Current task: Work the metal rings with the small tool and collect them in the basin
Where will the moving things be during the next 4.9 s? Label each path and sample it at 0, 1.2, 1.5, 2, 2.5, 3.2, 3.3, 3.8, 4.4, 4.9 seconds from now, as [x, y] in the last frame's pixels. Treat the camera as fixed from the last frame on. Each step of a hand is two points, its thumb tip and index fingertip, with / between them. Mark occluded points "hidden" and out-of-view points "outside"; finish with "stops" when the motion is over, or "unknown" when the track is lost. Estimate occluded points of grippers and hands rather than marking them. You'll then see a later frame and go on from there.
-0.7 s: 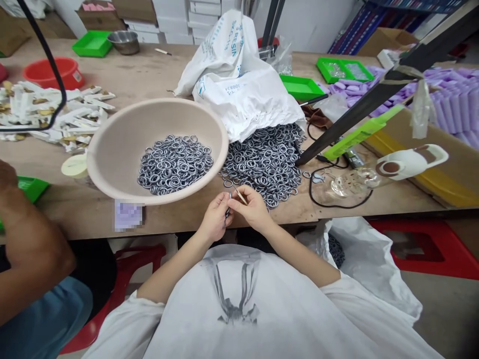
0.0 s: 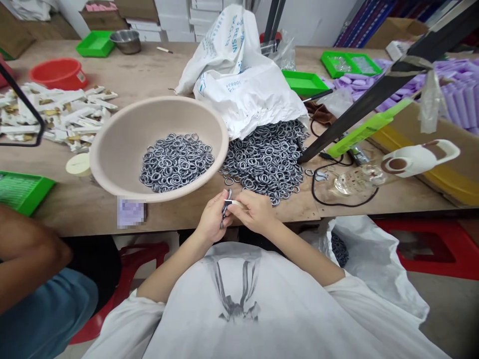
small white-handled tool: [233, 202] [232, 182] [240, 193] [233, 202] [232, 181] [239, 189] [241, 190] [233, 200] [238, 204] [239, 181]
bunch of metal rings: [225, 210] [211, 209] [226, 207] [223, 210] [216, 219] [226, 210] [226, 211] [223, 211] [224, 214] [217, 227]
left hand: [230, 189]/[227, 202] [216, 195]/[220, 196] [229, 191]/[230, 201] [227, 190]/[225, 203] [226, 200]/[224, 215] [231, 193]/[236, 204] [234, 194]/[234, 204] [230, 193]/[226, 203] [233, 197]/[227, 206] [227, 208]/[222, 219]
right hand: [229, 206]/[236, 208] [228, 183]/[229, 188] [228, 192]/[230, 194] [229, 204]/[234, 208] [230, 183]/[233, 183] [232, 190]/[233, 197] [231, 193]/[231, 193] [230, 201]/[235, 210] [229, 206]/[241, 214] [232, 183]/[240, 190]

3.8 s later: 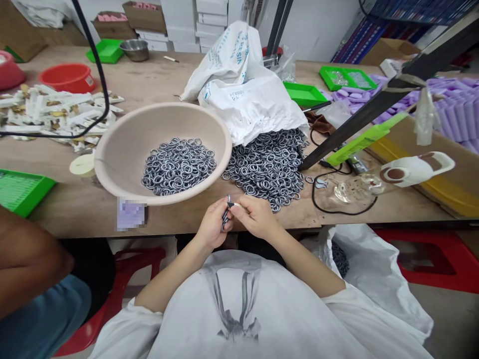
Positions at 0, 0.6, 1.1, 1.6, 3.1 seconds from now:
small white-handled tool: [235, 204] [240, 209] [241, 187] [234, 188] [222, 184]
bunch of metal rings: [225, 215] [226, 219] [218, 232] [208, 218] [205, 220]
left hand: [233, 198]/[228, 208] [236, 202]/[229, 211] [229, 212]/[223, 224] [213, 202]/[218, 207] [213, 204]/[211, 210]
right hand: [232, 206]/[237, 215] [231, 211]/[243, 219] [234, 188]/[241, 195] [225, 191]/[226, 195] [227, 183]/[226, 184]

